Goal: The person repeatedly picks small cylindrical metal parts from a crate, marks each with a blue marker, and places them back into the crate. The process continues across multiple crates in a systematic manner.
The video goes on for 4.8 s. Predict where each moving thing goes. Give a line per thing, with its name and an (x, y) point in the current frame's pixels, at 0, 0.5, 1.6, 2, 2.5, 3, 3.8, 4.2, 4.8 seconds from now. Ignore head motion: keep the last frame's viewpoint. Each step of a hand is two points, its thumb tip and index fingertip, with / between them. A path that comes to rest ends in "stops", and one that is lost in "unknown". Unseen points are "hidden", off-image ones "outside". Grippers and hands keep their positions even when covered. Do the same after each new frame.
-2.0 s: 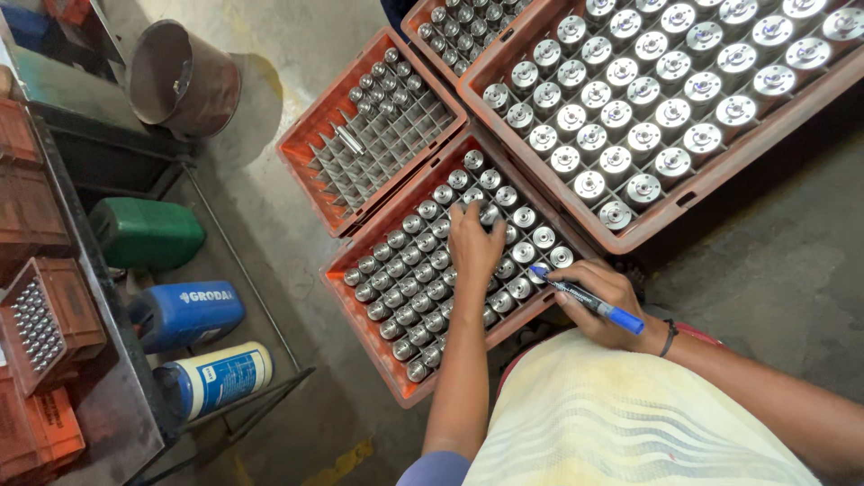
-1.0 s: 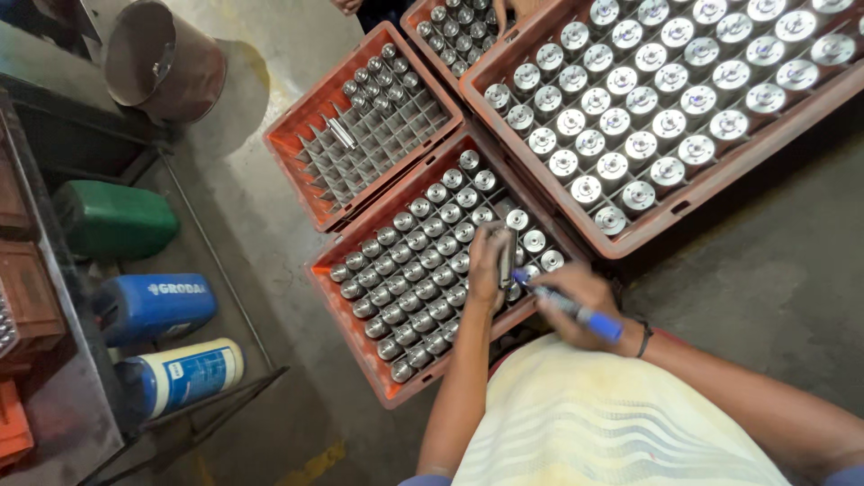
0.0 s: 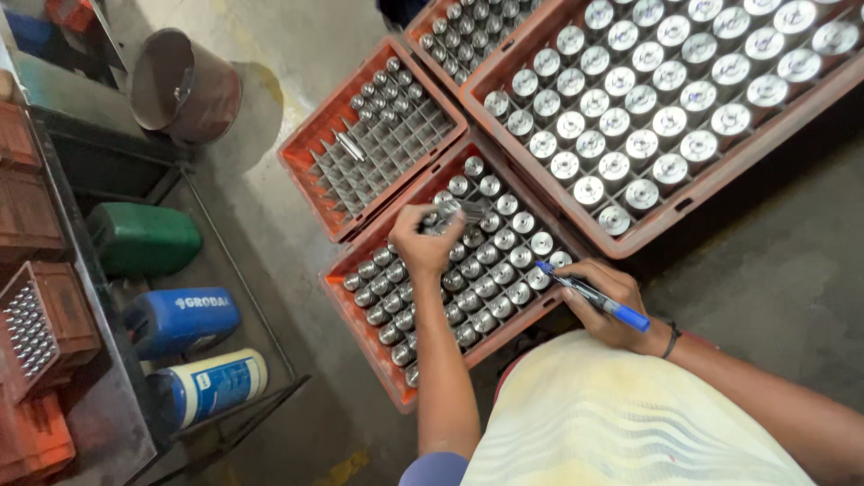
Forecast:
blue marker: (594, 297) (577, 302) (592, 293) (569, 302) (572, 302) (583, 291) (593, 286) (584, 290) (559, 302)
small metal cylinder: (456, 215) (507, 259) (484, 220) (474, 203) stops
small metal cylinder: (490, 185) (490, 185) (461, 192) (510, 248) (501, 241) (492, 186) stops
small metal cylinder: (458, 185) (458, 185) (458, 185) (458, 185) (458, 185) (459, 186) (452, 189) (497, 233) (503, 255)
left hand: (461, 211)/(442, 206) (495, 235)/(510, 238) (473, 183)/(459, 170) (487, 220)/(509, 221) (492, 217)/(496, 216) (473, 190)/(448, 181) (469, 193)/(453, 184) (478, 206)/(482, 201) (498, 230)/(500, 222)
right hand: (562, 289)/(557, 272) (547, 298)/(543, 278) (561, 289)/(556, 271) (545, 296)/(537, 278) (547, 297)/(538, 281) (556, 288)/(552, 271) (561, 283)/(556, 269) (556, 287)/(547, 272) (534, 302)/(525, 287)

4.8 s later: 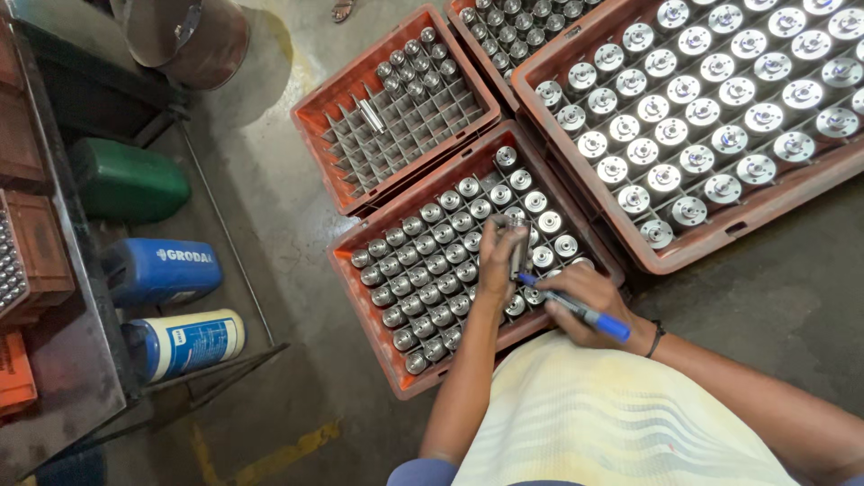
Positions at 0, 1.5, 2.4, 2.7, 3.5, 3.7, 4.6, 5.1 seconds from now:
blue marker: (574, 306) (575, 309) (608, 306) (613, 280) hidden hidden (265, 291) (20, 350)
red crate of metal cylinders: (470, 259) (470, 259) (470, 259) (465, 260) (484, 298) (434, 284) (196, 345) (25, 392)
small metal cylinder: (517, 251) (485, 175) (485, 175) (492, 170) hidden hidden hidden hidden
small metal cylinder: (505, 157) (513, 247) (504, 157) (512, 153) hidden hidden hidden hidden
left hand: (516, 225)/(517, 216) (505, 223)/(520, 222) (483, 233)/(467, 215) (382, 323)/(360, 324) (452, 337)/(459, 328) (400, 316)/(406, 307) (177, 377)/(186, 374) (76, 437)/(96, 428)
right hand: (549, 303)/(542, 287) (547, 305)/(542, 288) (580, 303)/(572, 287) (583, 278)/(573, 264) (504, 271)/(513, 257) (453, 271)/(462, 257) (245, 283)/(254, 271) (24, 356)/outside

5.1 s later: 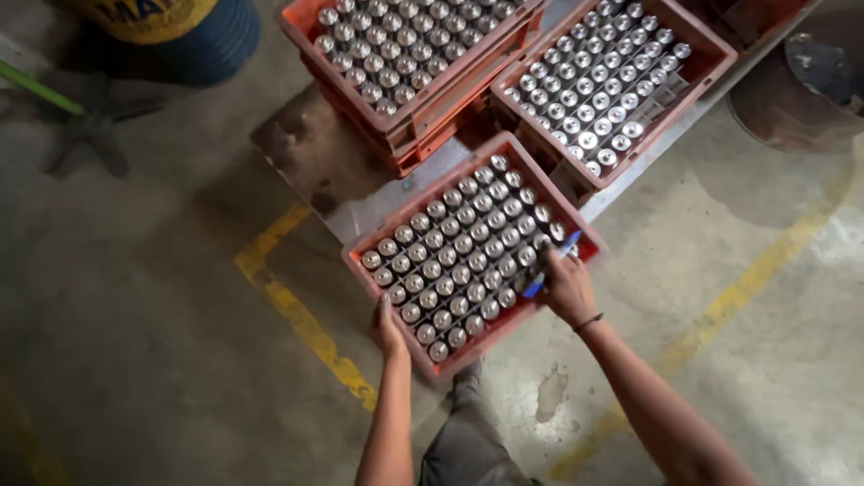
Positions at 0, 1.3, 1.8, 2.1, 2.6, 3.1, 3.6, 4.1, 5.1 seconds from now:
blue marker: (552, 265) outside outside outside outside outside outside outside outside
left hand: (378, 278)/(382, 274) outside outside outside outside outside outside outside outside
right hand: (532, 254)/(536, 223) outside outside outside outside outside outside outside outside

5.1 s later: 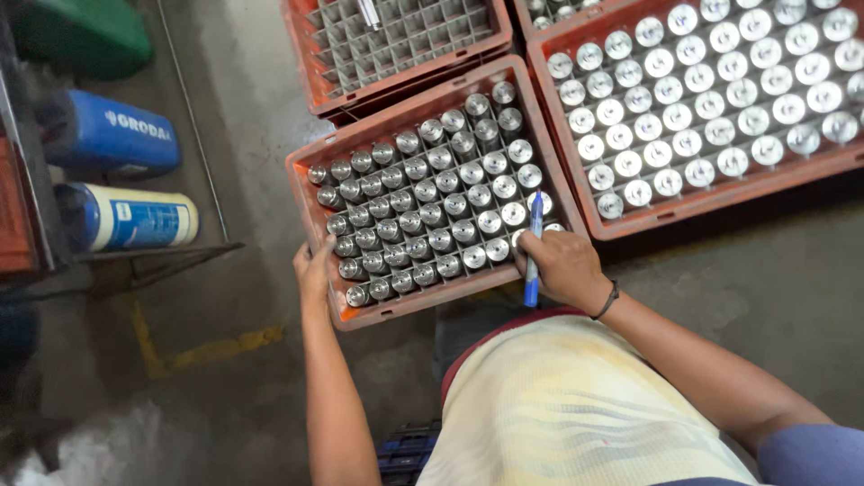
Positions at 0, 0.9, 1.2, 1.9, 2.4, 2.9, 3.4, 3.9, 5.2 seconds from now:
blue marker: (535, 250) (546, 261) (561, 255) (571, 253) (453, 318) (456, 322) (474, 296) (461, 317) (485, 282)
small metal cylinder: (356, 296) (359, 296) (366, 296) (366, 289) (399, 268) (393, 276) hidden hidden hidden
small metal cylinder: (379, 289) (382, 286) (389, 287) (391, 283) (382, 280) (374, 277) (365, 275) (356, 261) hidden
small metal cylinder: hidden hidden hidden (354, 271) (354, 271) (354, 271) (354, 271) (354, 271) (371, 251)
left hand: (338, 233)/(333, 228) (343, 236)/(337, 229) (349, 240)/(343, 234) (371, 278)/(349, 262) (385, 254)/(402, 244) (385, 263)/(389, 248) (370, 268)/(359, 246) (326, 250)/(359, 238) (398, 263)/(380, 243)
right hand: (521, 257)/(530, 254) (525, 259)/(539, 261) (537, 253)/(548, 258) (543, 236)/(538, 221) (431, 315)/(418, 299) (431, 322)/(419, 305) (448, 290)/(442, 272) (437, 310)/(428, 292) (462, 277)/(452, 259)

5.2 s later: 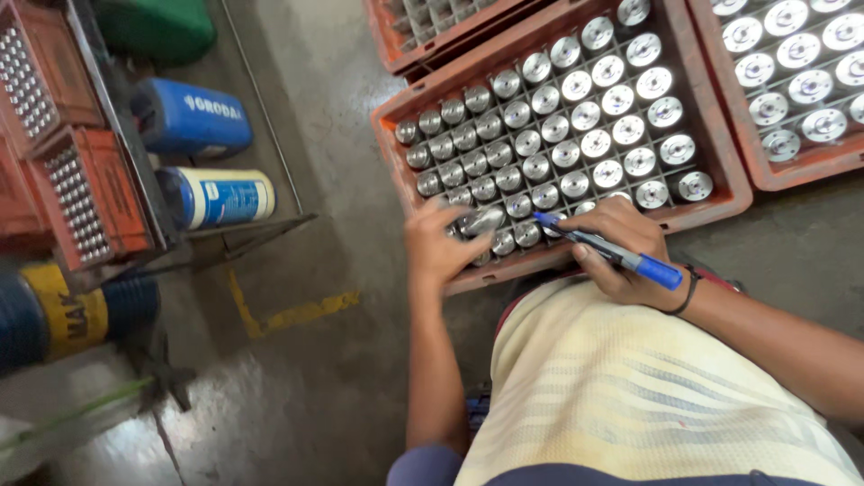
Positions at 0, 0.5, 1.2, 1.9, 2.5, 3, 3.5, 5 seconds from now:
blue marker: (607, 248) (589, 270) (631, 245) (598, 273) (636, 254) (662, 247) (641, 257) (643, 275)
small metal cylinder: (479, 221) (503, 219) (498, 220) hidden hidden hidden hidden hidden
small metal cylinder: hidden hidden hidden (525, 208) (503, 208) hidden hidden hidden
small metal cylinder: hidden hidden hidden hidden hidden (520, 198) (550, 203) hidden
left hand: (490, 230)/(469, 208) (478, 199)/(506, 190) (509, 225)/(491, 204) (512, 185)/(532, 175) (516, 204)/(498, 200) (535, 204)/(516, 184) (538, 172)/(561, 165) (571, 177)/(564, 162)
right hand: (577, 244)/(565, 224) (551, 273)/(541, 252) (599, 238)/(589, 217) (568, 272)/(559, 254) (599, 251)/(592, 231) (623, 242)/(618, 221) (597, 262)/(592, 243) (619, 261)/(616, 241)

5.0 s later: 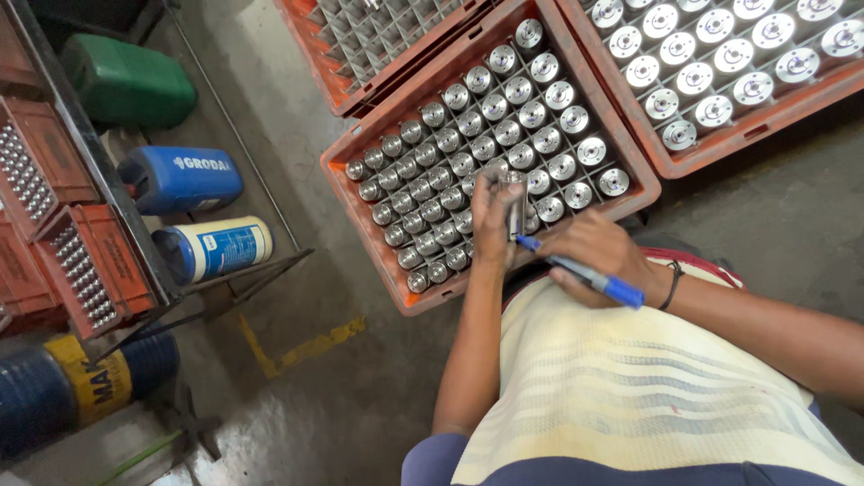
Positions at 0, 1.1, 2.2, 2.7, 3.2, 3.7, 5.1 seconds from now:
blue marker: (581, 271) (636, 226) (595, 270) (623, 251) (642, 232) (598, 267) (635, 231)
small metal cylinder: hidden hidden hidden hidden (545, 208) (530, 189) (548, 209)
left hand: (513, 187)/(507, 174) (541, 184)/(514, 185) (500, 156)/(532, 159) (539, 177)/(528, 165) (560, 215)/(529, 204) (509, 162)/(536, 161) (530, 227)/(504, 214)
right hand: (558, 261)/(552, 242) (604, 217)/(597, 197) (572, 255)/(565, 236) (589, 247)/(584, 227) (612, 225)/(605, 205) (577, 257)/(571, 237) (602, 226)/(595, 208)

